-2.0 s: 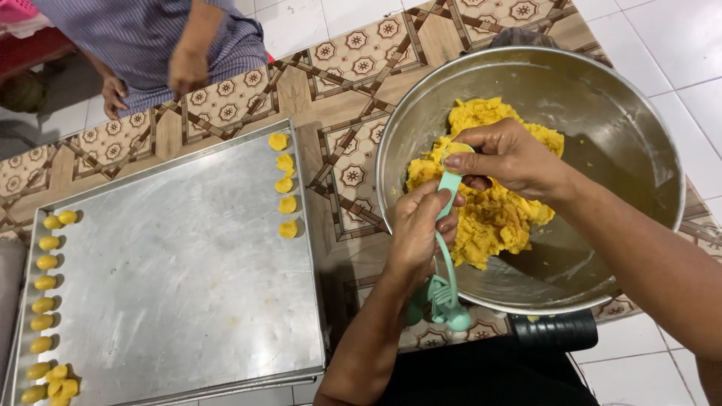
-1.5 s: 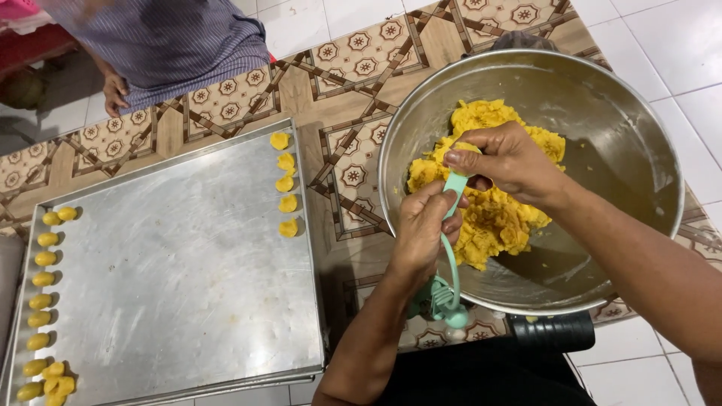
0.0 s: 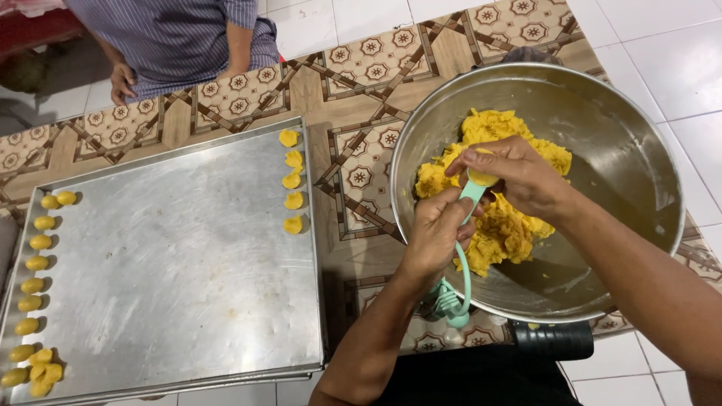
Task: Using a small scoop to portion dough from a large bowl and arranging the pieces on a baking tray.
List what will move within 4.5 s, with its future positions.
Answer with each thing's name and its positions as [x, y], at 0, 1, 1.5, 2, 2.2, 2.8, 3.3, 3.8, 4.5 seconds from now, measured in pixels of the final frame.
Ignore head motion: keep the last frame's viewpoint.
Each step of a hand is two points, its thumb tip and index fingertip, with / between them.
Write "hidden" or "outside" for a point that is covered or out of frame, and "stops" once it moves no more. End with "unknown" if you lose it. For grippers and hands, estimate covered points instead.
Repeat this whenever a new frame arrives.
small yellow dough piece: [483, 171] [473, 168] [473, 166] [478, 165] [482, 167] [484, 168] [468, 162] stops
left hand: [472, 195]/[485, 209] [464, 198]/[469, 211] [464, 196]/[466, 210] [465, 198]/[481, 210] [467, 197]/[481, 210] [470, 196]/[483, 209] [459, 188]/[474, 201] stops
right hand: [464, 148]/[458, 174] [497, 162]/[494, 186] [472, 171]/[468, 181] [465, 169]/[459, 177] [467, 173]/[462, 177] [465, 157]/[461, 173] [498, 147]/[483, 127] [478, 144]/[462, 168] [477, 164]/[458, 165]

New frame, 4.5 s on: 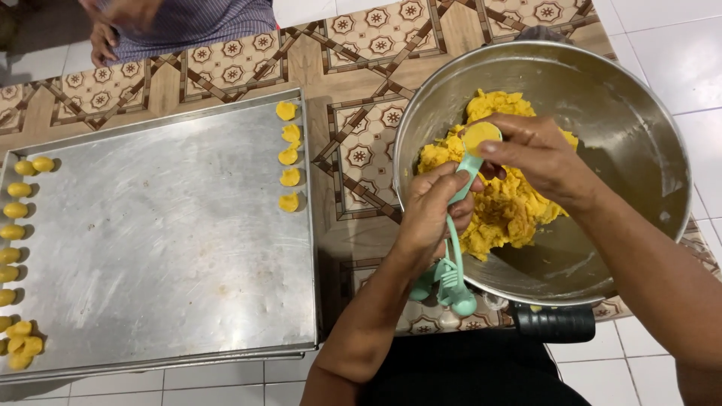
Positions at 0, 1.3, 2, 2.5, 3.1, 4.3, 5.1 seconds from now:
left hand: [465, 174]/[480, 186] [469, 179]/[480, 190] [472, 177]/[476, 191] [473, 173]/[478, 181] [478, 170]/[486, 181] [477, 163]/[491, 185] [473, 167]/[481, 183]
right hand: [488, 144]/[467, 145] [495, 158]/[465, 144] [511, 133]/[545, 174] [492, 117]/[466, 142] [488, 133]/[472, 134] [489, 124]/[476, 139] [493, 158]/[464, 119]

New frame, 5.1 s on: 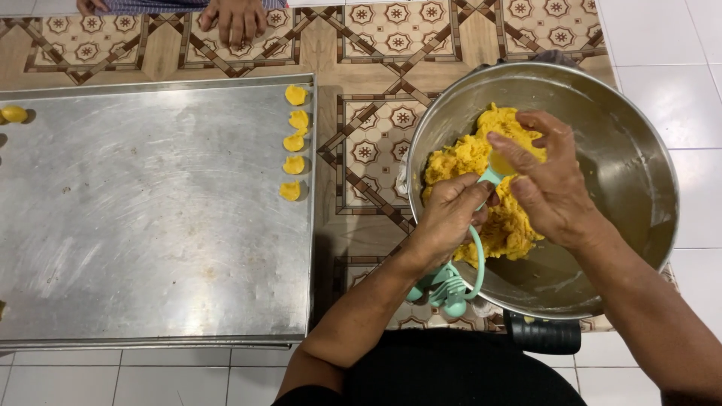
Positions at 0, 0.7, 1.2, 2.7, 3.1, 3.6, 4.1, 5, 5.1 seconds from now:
mint green measuring spoon set: [489, 180] [488, 178] [494, 180] [477, 185] [500, 179] [509, 183] [489, 181] [494, 179] [496, 179]
small yellow dough piece: [503, 161] [501, 160] [509, 161] [497, 143] [521, 158] [534, 162] [510, 151] [513, 155] [514, 156]
left hand: [487, 184]/[494, 200] [490, 182]/[498, 198] [492, 186]/[496, 204] [478, 171]/[484, 198] [499, 186]/[499, 207] [510, 194]/[496, 218] [487, 181]/[498, 196] [490, 183]/[501, 198] [493, 184]/[504, 201]
right hand: [515, 180]/[491, 137] [509, 174]/[485, 138] [535, 163]/[501, 138] [496, 221]/[487, 200] [558, 180]/[542, 134] [557, 144]/[551, 128] [568, 127]/[553, 141] [525, 157]/[517, 171] [530, 154]/[510, 153]

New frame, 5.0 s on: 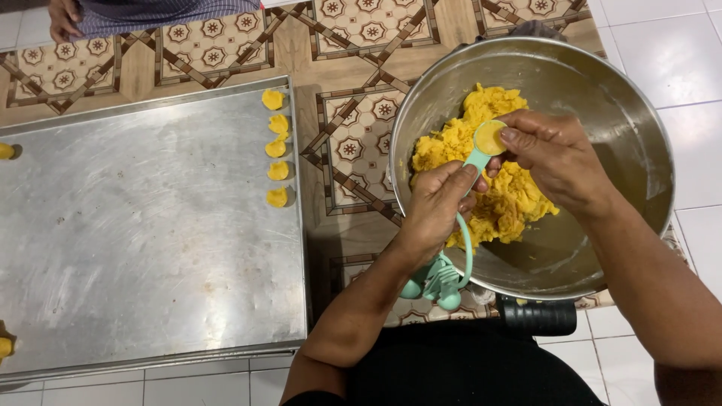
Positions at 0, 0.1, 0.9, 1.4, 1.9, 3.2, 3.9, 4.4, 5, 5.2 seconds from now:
mint green measuring spoon set: [475, 165] [477, 164] [478, 168] [483, 166] [486, 168] [462, 158] [477, 164] [486, 172] [471, 176] [464, 175]
small yellow dough piece: [491, 138] [492, 138] [497, 138] [501, 141] [501, 145] [473, 130] [495, 137] [492, 142] [488, 148] [479, 147]
left hand: [471, 169]/[484, 183] [474, 170]/[487, 186] [475, 164]/[490, 190] [479, 165]/[493, 191] [480, 164]/[493, 192] [458, 157]/[476, 181] [474, 172]/[485, 190] [488, 188]/[487, 173] [468, 187]/[485, 202] [460, 185]/[479, 199]
right hand: [501, 139]/[495, 154] [506, 135]/[486, 137] [481, 142]/[475, 139] [502, 125]/[488, 136] [510, 118]/[490, 139] [484, 168]/[473, 168] [530, 116]/[521, 121] [559, 102]/[541, 109] [538, 141]/[519, 127] [515, 155]/[494, 128]

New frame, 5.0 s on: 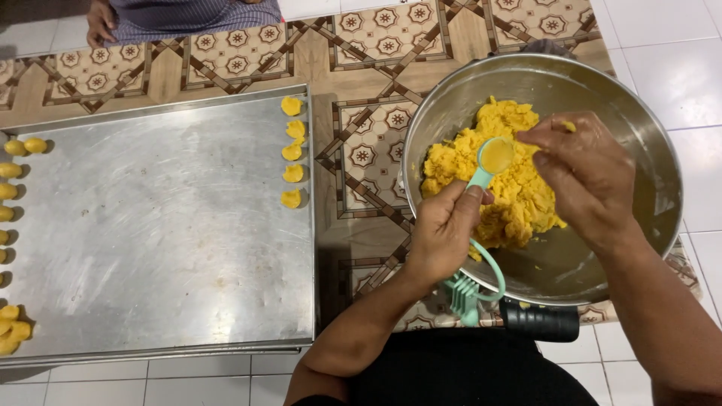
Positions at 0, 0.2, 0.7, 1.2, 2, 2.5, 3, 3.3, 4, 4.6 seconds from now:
mint green measuring spoon set: [479, 182] [473, 180] [469, 179] [470, 183] [472, 188] [470, 193] [450, 212] [406, 226] [418, 226] [369, 266]
small yellow dough piece: [496, 155] [488, 153] [483, 151] [486, 158] [489, 169] [522, 175] [530, 165] [440, 189] [434, 208] [294, 210]
left hand: [476, 192]/[492, 207] [468, 189]/[487, 203] [465, 188]/[483, 203] [468, 192]/[484, 208] [472, 200]/[460, 227] [468, 201]/[478, 219] [446, 219]/[460, 238] [399, 238]/[418, 252] [413, 236]/[427, 249] [366, 269]/[371, 298]
right hand: [545, 150]/[527, 136] [522, 163]/[503, 136] [531, 151]/[523, 163] [510, 181]/[497, 146] [485, 193]/[482, 168] [522, 190]/[517, 171] [535, 190]/[528, 148] [462, 211]/[442, 185] [446, 224]/[435, 223] [310, 220]/[303, 207]

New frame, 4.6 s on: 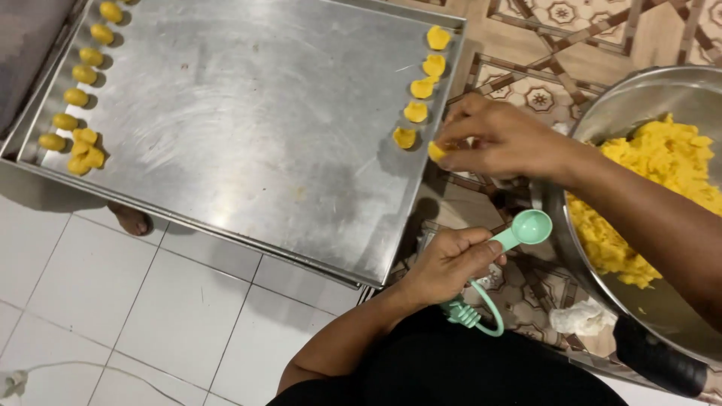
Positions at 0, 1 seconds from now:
mint green measuring spoon set: [503, 240] [492, 258]
small yellow dough piece: [437, 150] [393, 164]
left hand: [499, 242]/[490, 272] [488, 259]/[484, 284]
right hand: [448, 167]/[440, 151] [407, 152]/[395, 149]

